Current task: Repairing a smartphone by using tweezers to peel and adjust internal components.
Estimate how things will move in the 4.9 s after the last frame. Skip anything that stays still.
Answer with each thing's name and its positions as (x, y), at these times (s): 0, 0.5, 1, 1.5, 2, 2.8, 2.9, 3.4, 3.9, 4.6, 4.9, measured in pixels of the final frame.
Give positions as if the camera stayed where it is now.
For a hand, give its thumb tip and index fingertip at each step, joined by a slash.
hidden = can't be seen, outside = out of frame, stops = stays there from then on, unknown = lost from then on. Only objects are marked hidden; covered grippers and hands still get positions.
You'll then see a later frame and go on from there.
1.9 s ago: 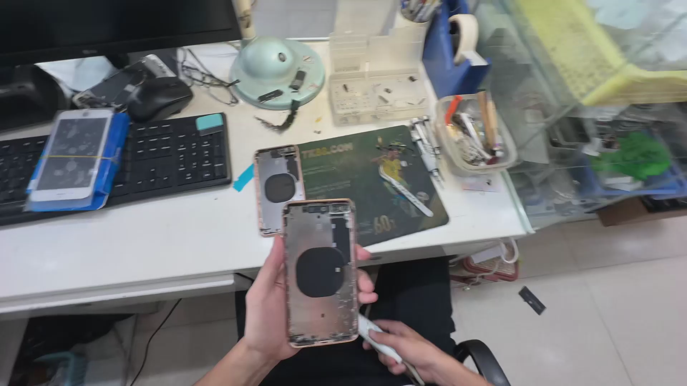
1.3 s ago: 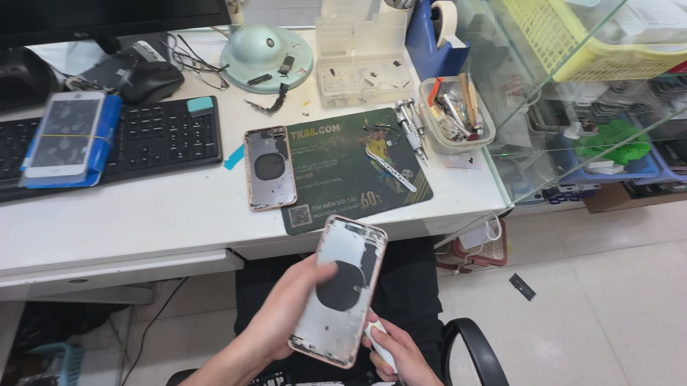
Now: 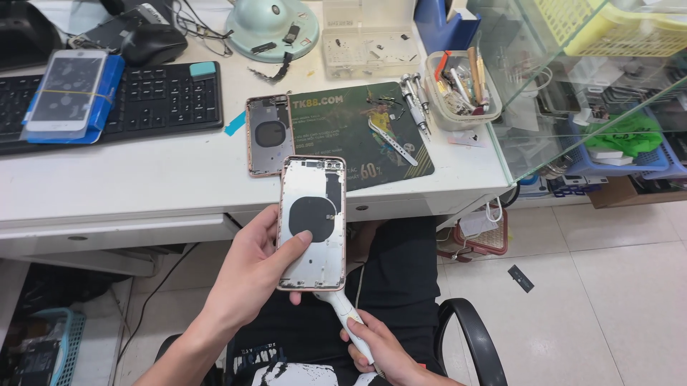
rose-gold phone housing with silver interior: (312, 223) (324, 231) (322, 222) (329, 212) (330, 245) (336, 229) (337, 228) (337, 223) (342, 218) (342, 225) (342, 226)
white corded heating tool: (352, 323) (358, 324) (351, 326) (350, 316) (361, 315) (361, 310) (361, 309) (361, 305) (362, 299) (365, 305) (365, 306)
left hand: (310, 235)/(313, 223) (322, 243)/(327, 230) (320, 233)/(321, 227) (326, 225)/(328, 215) (313, 223)/(312, 218) (312, 203)/(309, 205) (314, 201)/(305, 205) (315, 197)/(304, 205) (317, 206)/(319, 205) (314, 199)/(318, 206) (314, 199)/(318, 206)
right hand: (348, 319)/(336, 310) (352, 311)/(340, 303) (348, 321)/(337, 321) (348, 312)/(337, 306) (353, 298)/(342, 297) (359, 290)/(345, 296) (359, 290)/(345, 295) (359, 288)/(344, 283) (360, 284)/(345, 279) (362, 285)/(347, 284) (362, 285)/(347, 287)

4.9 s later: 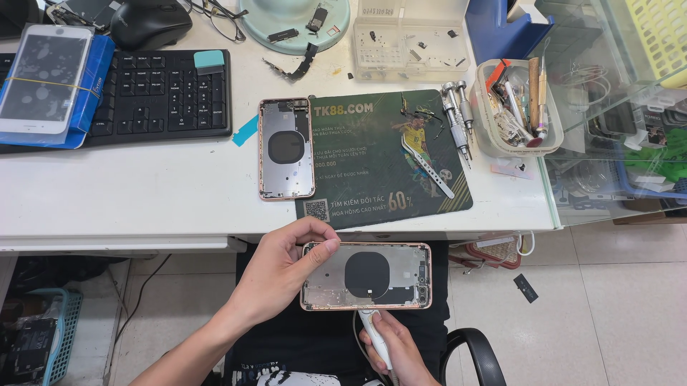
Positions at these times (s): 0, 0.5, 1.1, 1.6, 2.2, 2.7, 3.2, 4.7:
rose-gold phone housing with silver interior: (366, 276) (366, 276) (367, 267) (368, 268) (362, 253) (362, 252) (373, 284) (366, 271)
left hand: (335, 240)/(338, 246) (336, 242)/(339, 240) (331, 235)/(337, 239) (328, 229)/(341, 233) (318, 221)/(302, 185) (318, 220)/(320, 226) (337, 245)/(331, 228) (331, 242)/(317, 210)
right hand: (373, 312)/(357, 309) (374, 312)/(360, 316) (374, 312)/(358, 301) (374, 313)/(356, 302) (374, 314)/(357, 301) (375, 313)/(356, 305) (375, 312)/(371, 344) (375, 313)/(357, 306)

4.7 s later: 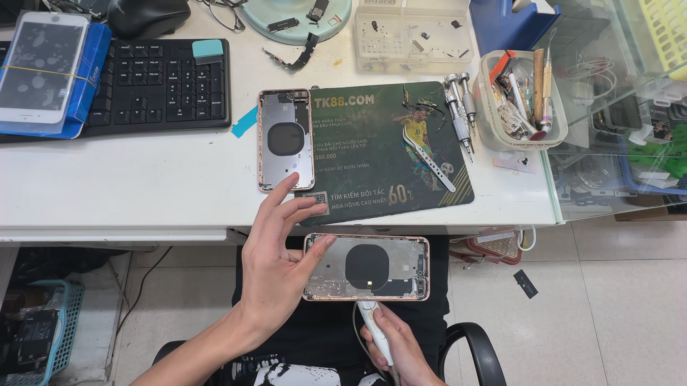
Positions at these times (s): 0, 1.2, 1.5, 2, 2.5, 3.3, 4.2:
rose-gold phone housing with silver interior: (366, 267) (364, 266) (367, 268) (366, 266) (376, 285) (364, 265) (366, 282)
left hand: (330, 237)/(316, 205) (328, 240)/(315, 220) (326, 237)/(314, 207) (327, 237)/(316, 206) (342, 254)/(342, 242) (326, 231)/(324, 225) (326, 246)/(322, 232)
right hand: (375, 308)/(357, 302) (375, 310)/(358, 299) (375, 310)/(357, 304) (375, 309)/(358, 302) (375, 309)/(370, 340) (374, 310)/(356, 303) (374, 315)/(367, 329)

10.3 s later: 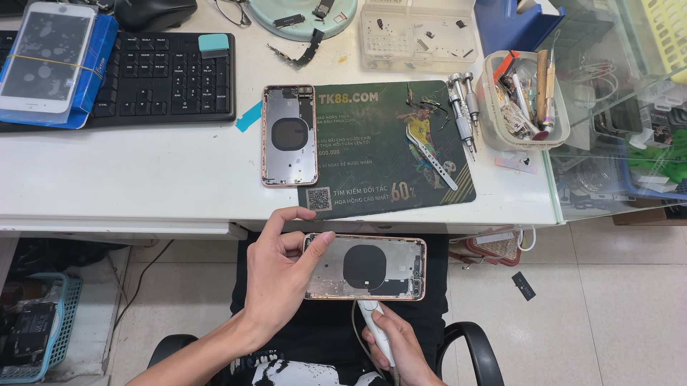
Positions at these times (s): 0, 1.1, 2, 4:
rose-gold phone housing with silver interior: (363, 267) (369, 269) (307, 170) (359, 161)
white corded heating tool: (378, 327) (380, 330) (345, 262) hidden
left hand: (329, 233)/(316, 224) (332, 236)/(327, 249) (269, 184)/(270, 172) (374, 213)/(346, 157)
right hand: (374, 312)/(359, 297) (374, 309)/(362, 311) (354, 218)/(356, 222) (388, 290)/(368, 289)

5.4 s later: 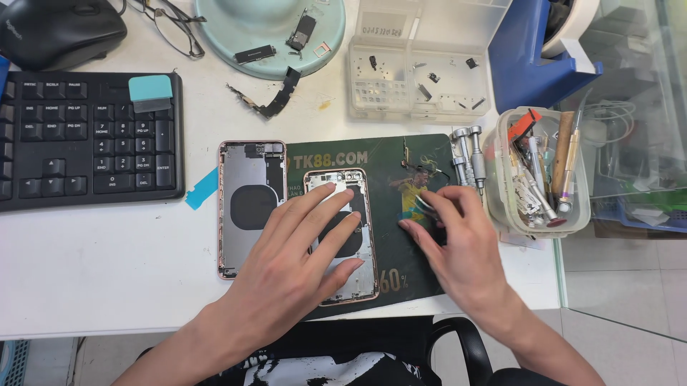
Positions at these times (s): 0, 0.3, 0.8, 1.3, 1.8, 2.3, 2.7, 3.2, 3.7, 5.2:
curved silver tweezers: (430, 209) (423, 218) (420, 214) (417, 212) (417, 219) (406, 316) (399, 331) (410, 228) (390, 244) (386, 238)
small scrap of blue film: (407, 214) (407, 214) (400, 216) (397, 210) (393, 244) (386, 299) (218, 262) (56, 226) hidden outside
left hand: (362, 258)/(354, 221) (360, 258)/(355, 226) (357, 258)/(353, 229) (353, 258)/(350, 226) (357, 259)/(355, 232) (375, 309)/(388, 297) (366, 325)/(365, 331) (64, 229)/(55, 235) unknown
right hand: (408, 223)/(423, 196) (417, 217)/(416, 213) (406, 216)/(408, 205) (406, 218)/(410, 208) (410, 226)/(414, 221) (383, 315)/(379, 307) (373, 336)/(370, 319) (415, 238)/(396, 214) (394, 244)/(381, 232) (391, 237)/(379, 228)

